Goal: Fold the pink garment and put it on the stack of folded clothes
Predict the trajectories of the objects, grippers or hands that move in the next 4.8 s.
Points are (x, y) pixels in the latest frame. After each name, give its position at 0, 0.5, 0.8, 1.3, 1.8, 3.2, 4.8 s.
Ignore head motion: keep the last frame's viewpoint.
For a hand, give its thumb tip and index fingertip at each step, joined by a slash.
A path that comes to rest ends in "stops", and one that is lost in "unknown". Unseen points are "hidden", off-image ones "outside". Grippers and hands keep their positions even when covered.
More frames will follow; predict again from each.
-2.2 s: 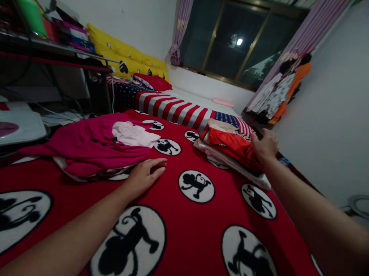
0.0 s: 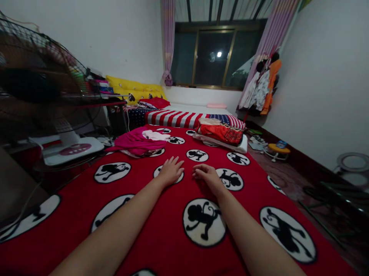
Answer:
magenta pink garment: (136, 141) (136, 141) (136, 141) (171, 115) (181, 154) (184, 159) (164, 170)
left hand: (182, 169)/(183, 162) (174, 161)/(174, 151) (152, 146)/(140, 140) (175, 107)/(171, 111) (180, 169)/(174, 156) (187, 187)/(188, 167) (149, 145)/(147, 146)
right hand: (195, 171)/(195, 169) (193, 172)/(193, 170) (193, 172)/(192, 171) (200, 161)/(200, 160) (222, 158)/(223, 158) (211, 165)/(213, 152) (175, 192)/(178, 184)

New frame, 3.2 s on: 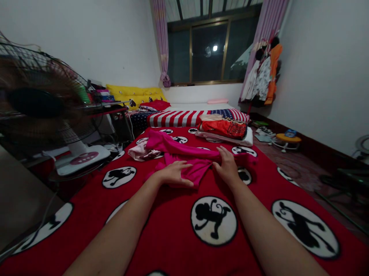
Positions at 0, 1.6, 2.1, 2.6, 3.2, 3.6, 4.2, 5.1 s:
magenta pink garment: (187, 157) (169, 170) (187, 149) (201, 143) (196, 159) (193, 159) (197, 156) (199, 169)
left hand: (193, 185)/(193, 165) (151, 146)/(150, 148) (149, 140)/(153, 141) (149, 131)/(156, 130) (186, 170)/(177, 171) (178, 178)/(176, 176) (159, 142)/(157, 143) (170, 166)/(176, 165)
right hand: (216, 161)/(216, 148) (180, 191)/(183, 183) (219, 150)/(222, 145) (258, 132)/(265, 125) (214, 166)/(218, 172) (201, 169)/(203, 164) (231, 147)/(232, 145) (227, 168)/(220, 168)

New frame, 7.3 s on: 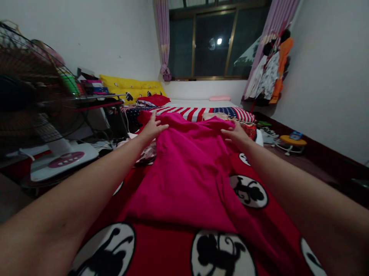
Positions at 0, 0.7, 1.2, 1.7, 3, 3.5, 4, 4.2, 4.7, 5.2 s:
magenta pink garment: (190, 172) (190, 171) (184, 202) (190, 210) hidden (188, 187) (188, 187) (188, 187) (188, 187) (183, 184)
left hand: (168, 124)/(160, 112) (149, 190)/(146, 187) (111, 211)/(103, 209) unknown
right hand: (221, 130)/(227, 119) (257, 216)/(240, 196) (283, 260)/(267, 242) (268, 231)/(260, 227) unknown

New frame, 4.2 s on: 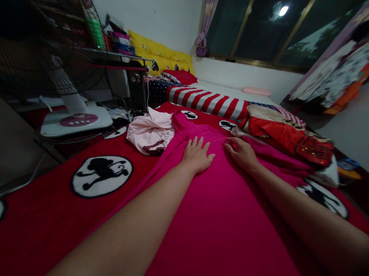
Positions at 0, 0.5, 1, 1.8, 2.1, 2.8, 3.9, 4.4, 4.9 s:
magenta pink garment: (216, 203) (216, 203) (216, 213) (223, 216) (217, 210) (212, 229) (218, 225) (229, 224) (232, 203)
left hand: (214, 154)/(208, 143) (212, 153)/(206, 142) (177, 131)/(173, 114) (187, 118)/(186, 115) (216, 157)/(219, 152) (144, 231)/(146, 196) outside/(112, 271) outside outside
right hand: (225, 144)/(224, 140) (214, 167)/(214, 155) (216, 168)/(214, 160) (216, 168)/(213, 161) (217, 168)/(214, 158) (218, 167)/(216, 158) (218, 134)/(216, 139) (222, 130)/(221, 130) (220, 135)/(226, 137)

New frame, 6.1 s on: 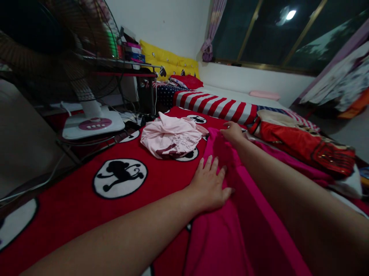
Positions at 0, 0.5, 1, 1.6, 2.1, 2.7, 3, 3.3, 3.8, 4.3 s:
magenta pink garment: (248, 207) (243, 205) (249, 224) (249, 224) (257, 249) (274, 271) (263, 243) (263, 243) (263, 243) (259, 229)
left hand: (236, 189)/(225, 166) (237, 188)/(226, 166) (236, 188)/(225, 167) (217, 209)/(218, 186) outside unknown

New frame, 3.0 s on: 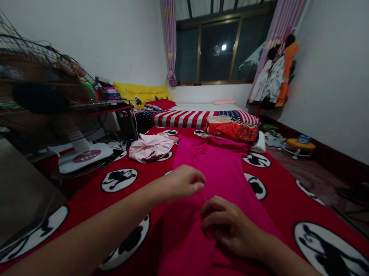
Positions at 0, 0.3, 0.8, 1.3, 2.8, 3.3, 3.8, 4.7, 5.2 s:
magenta pink garment: (213, 190) (213, 190) (213, 190) (214, 186) (201, 206) (196, 203) (192, 188) (206, 188) (209, 188)
left hand: (201, 187)/(204, 185) (206, 164)/(197, 153) (206, 166)/(200, 157) (206, 166)/(200, 157) (202, 155)/(202, 148) (199, 146)/(201, 144) (198, 154)/(200, 153) (199, 161)/(196, 153) (199, 162)/(196, 161)
right hand: (217, 231)/(201, 232) (219, 233)/(205, 236) (237, 155)/(240, 151) (236, 148)/(242, 151) unknown

